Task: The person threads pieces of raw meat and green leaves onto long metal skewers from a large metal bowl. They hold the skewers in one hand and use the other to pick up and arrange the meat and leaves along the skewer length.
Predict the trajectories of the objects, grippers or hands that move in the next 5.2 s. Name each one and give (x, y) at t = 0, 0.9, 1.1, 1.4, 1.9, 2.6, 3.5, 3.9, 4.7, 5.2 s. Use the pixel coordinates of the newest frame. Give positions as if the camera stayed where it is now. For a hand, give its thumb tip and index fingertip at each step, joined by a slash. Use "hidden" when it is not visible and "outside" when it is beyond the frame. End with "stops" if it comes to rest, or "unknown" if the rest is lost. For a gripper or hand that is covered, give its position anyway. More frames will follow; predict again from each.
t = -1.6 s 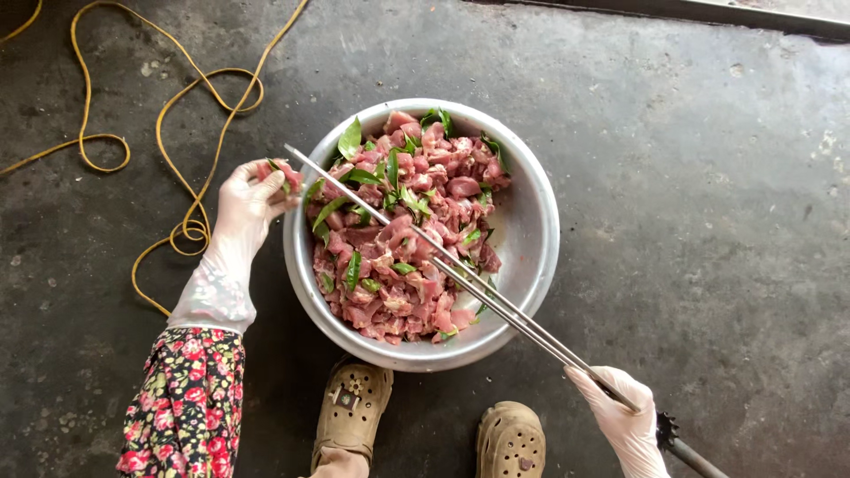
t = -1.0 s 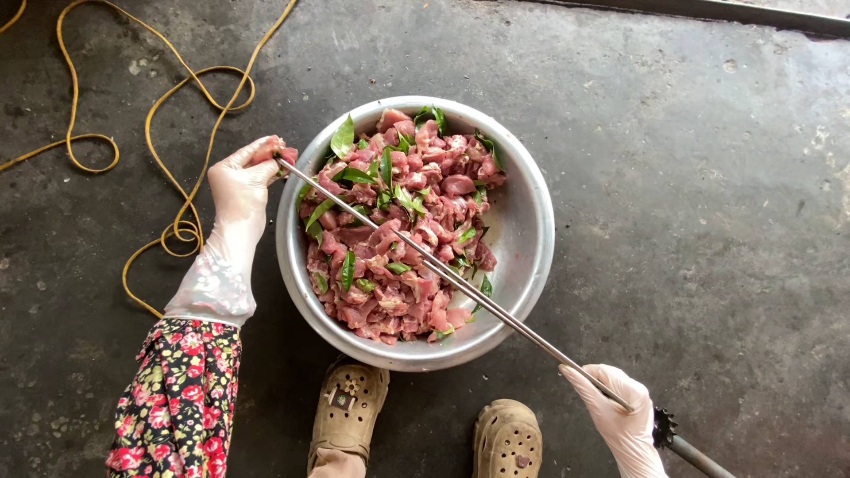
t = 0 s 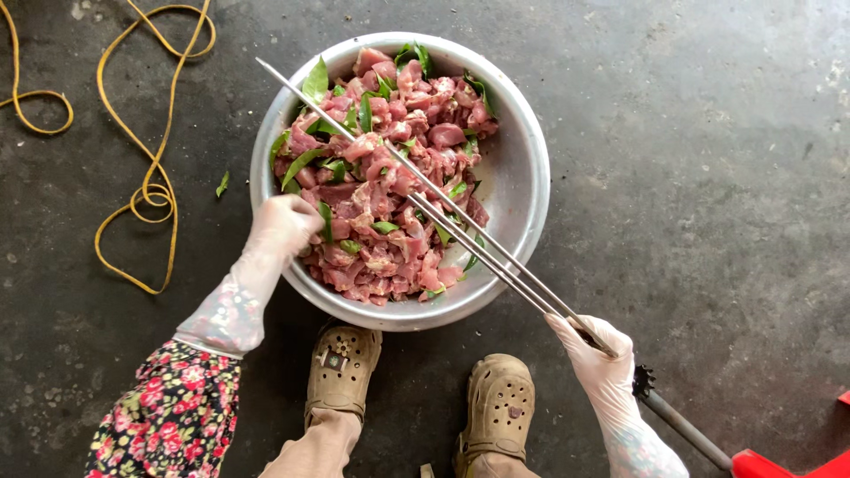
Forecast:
long three-pronged metal skewer: (505, 271) (502, 268) (502, 269) (503, 276) (497, 273) (498, 261) (509, 286) (513, 286) (512, 290) (510, 283)
green leaf: (325, 220) (313, 183) (267, 133) (240, 110) hidden hidden hidden hidden hidden hidden
raw meat piece: hidden hidden hidden hidden hidden hidden (232, 104) (246, 92) (249, 102) (352, 146)
left hand: (323, 222)/(321, 218) (307, 192)/(308, 177) (261, 137)/(265, 123) (236, 106)/(240, 101) (284, 132)/(293, 111) (414, 257)/(416, 251) (236, 110)/(241, 99) (242, 102)/(246, 87) (249, 114)/(253, 94) (359, 160)/(366, 124)

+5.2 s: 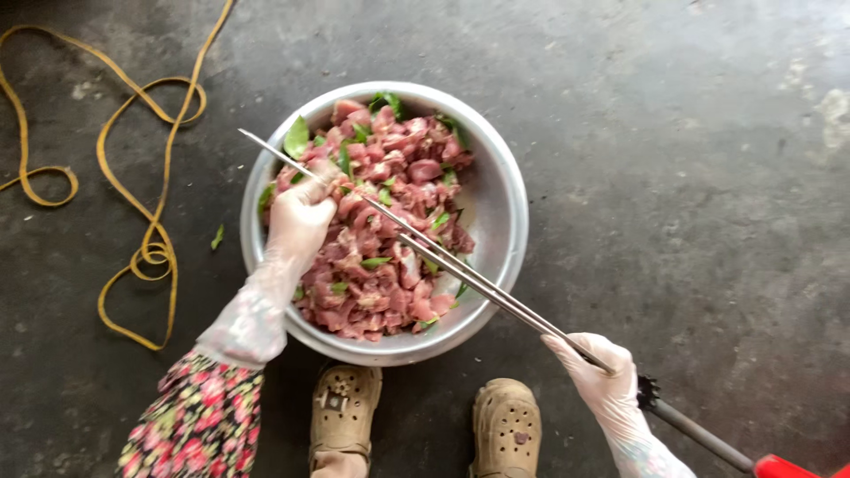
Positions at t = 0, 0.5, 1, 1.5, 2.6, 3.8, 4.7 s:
raw meat piece: hidden hidden hidden hidden (262, 180) (354, 174) hidden
left hand: (340, 192)/(344, 158) (291, 185)/(297, 172) (350, 232)/(358, 229) (375, 267)/(379, 263) (250, 170)/(251, 167) (338, 215)/(349, 197) (286, 201)/(293, 183)
right hand: (549, 345)/(559, 340) (555, 345)/(562, 340) (557, 347)/(565, 342) (561, 348)/(569, 346) (561, 343)/(566, 340) (573, 343)/(582, 345) (576, 347)/(583, 342)

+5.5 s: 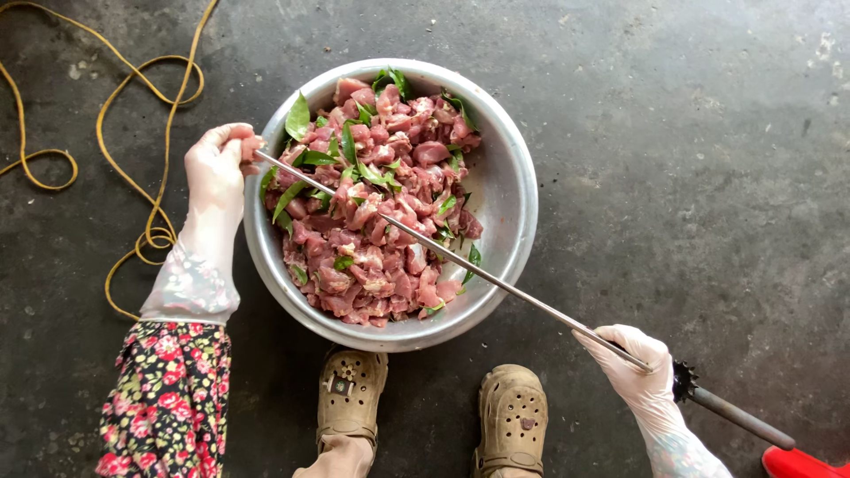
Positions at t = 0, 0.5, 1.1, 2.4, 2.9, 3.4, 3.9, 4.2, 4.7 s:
raw meat piece: (251, 150) (303, 164) hidden hidden hidden hidden hidden hidden hidden
green leaf: hidden hidden hidden hidden hidden (250, 147) (255, 134) (306, 152) (309, 159)
left hand: (240, 140)/(249, 131) (286, 148)/(306, 150) (351, 215)/(354, 210) (331, 175)/(338, 151) (285, 190)/(277, 185) (238, 141)/(246, 137) (254, 135)/(253, 130) (294, 163)/(292, 154) (297, 191)/(304, 183)

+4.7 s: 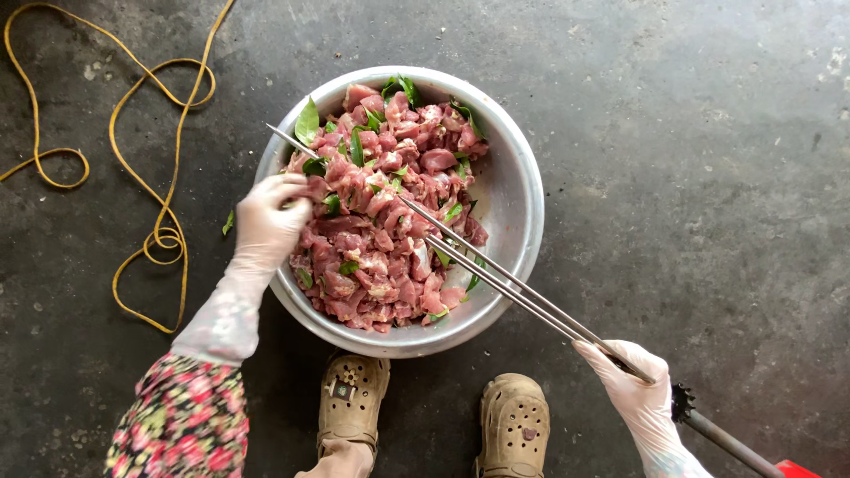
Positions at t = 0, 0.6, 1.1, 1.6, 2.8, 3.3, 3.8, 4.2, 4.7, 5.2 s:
raw meat piece: (311, 190) (256, 137) (258, 140) (335, 159) hidden hidden hidden hidden hidden hidden
raw meat piece: hidden hidden hidden hidden (251, 135) (307, 160) hidden hidden hidden hidden
green leaf: hidden hidden hidden hidden hidden hidden (259, 162) (257, 155) (271, 145) (319, 158)
left hand: (303, 200)/(310, 191) (259, 145)/(259, 127) (260, 142)/(261, 125) (317, 196)/(324, 156) (255, 151)/(251, 134) (295, 179)/(310, 155) (247, 160)/(243, 153) (258, 157)/(256, 149) (259, 148)/(260, 146) (327, 253)/(318, 246)

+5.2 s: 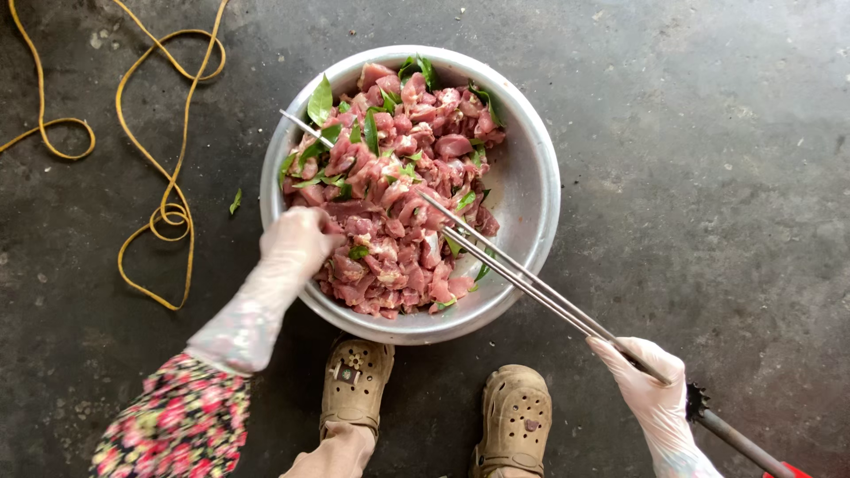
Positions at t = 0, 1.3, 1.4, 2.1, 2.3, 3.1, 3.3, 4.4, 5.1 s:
long three-pronged metal skewer: (541, 295) (537, 287) (535, 288) (541, 302) (539, 293) (384, 215) (378, 208) (493, 263) (513, 292)
raw meat piece: hidden (286, 98) (287, 88) (285, 127) (340, 138) hidden hidden hidden hidden
raw meat piece: hidden hidden hidden hidden hidden hidden hidden (322, 234) (243, 143)
left hand: (335, 234)/(325, 226) (313, 153)/(326, 140) (316, 150)/(328, 142) (277, 119)/(290, 120) (311, 125)/(320, 126) (418, 220)/(427, 222) (455, 230)/(461, 221) (307, 217)/(319, 217) (251, 156)/(252, 141)
right hand: (598, 347)/(604, 341) (595, 351)/(603, 344) (594, 352)/(604, 345) (596, 353)/(608, 348) (591, 351)/(601, 347) (527, 274)/(510, 267) (522, 274)/(511, 271) (593, 320)/(579, 319) (608, 331)/(597, 331)

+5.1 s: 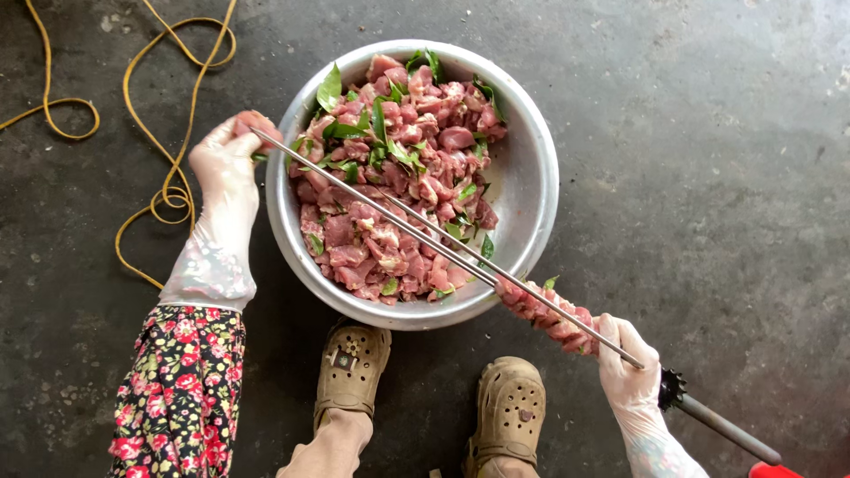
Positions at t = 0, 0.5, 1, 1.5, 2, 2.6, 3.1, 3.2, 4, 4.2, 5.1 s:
long three-pronged metal skewer: (513, 285) (516, 284) (524, 274) (524, 273) (520, 276) (517, 288) (517, 290) (518, 293) (515, 271) (508, 267) (515, 276)
raw meat piece: (255, 127) (375, 179) (427, 189) (431, 190) (424, 192) (408, 228) (406, 229) (406, 230) (410, 197) (399, 196) (422, 203)
left hand: (262, 141)/(265, 126) (375, 200)/(385, 180) (341, 169)/(338, 171) (351, 205)/(348, 200) (335, 187)/(342, 192) (241, 125)/(242, 112) (242, 131)/(246, 114) (244, 122)/(244, 108) (369, 213)/(384, 197) (359, 227)/(366, 211) (354, 220)/(360, 211)
right hand: (603, 324)/(593, 325) (601, 321)/(593, 325) (609, 321)/(597, 331) (607, 323)/(597, 339) (603, 326)/(592, 334) (600, 328)/(593, 328) (598, 328)/(592, 328) (598, 329)/(593, 330) (596, 310)/(589, 317) (591, 307)/(582, 315) (603, 322)/(595, 333)

